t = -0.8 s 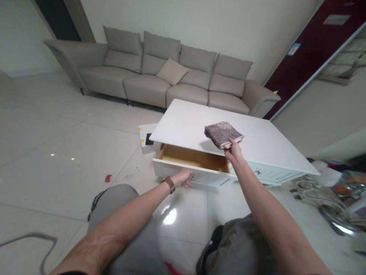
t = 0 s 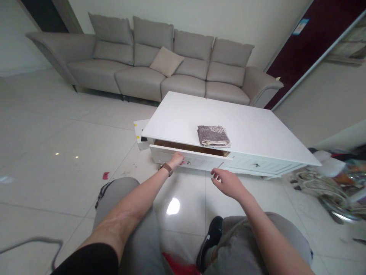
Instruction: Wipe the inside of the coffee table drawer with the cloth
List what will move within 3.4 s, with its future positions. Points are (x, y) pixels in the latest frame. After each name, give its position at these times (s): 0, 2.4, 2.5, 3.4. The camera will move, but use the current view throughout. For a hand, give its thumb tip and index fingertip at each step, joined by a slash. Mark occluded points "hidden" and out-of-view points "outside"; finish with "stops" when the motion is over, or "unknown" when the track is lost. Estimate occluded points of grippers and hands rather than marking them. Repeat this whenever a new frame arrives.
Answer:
white wooden coffee table drawer: (188, 160) (189, 152) stops
left hand: (185, 159)/(184, 157) (195, 188)/(189, 193) stops
right hand: (212, 178)/(211, 177) (181, 212)/(176, 203) stops

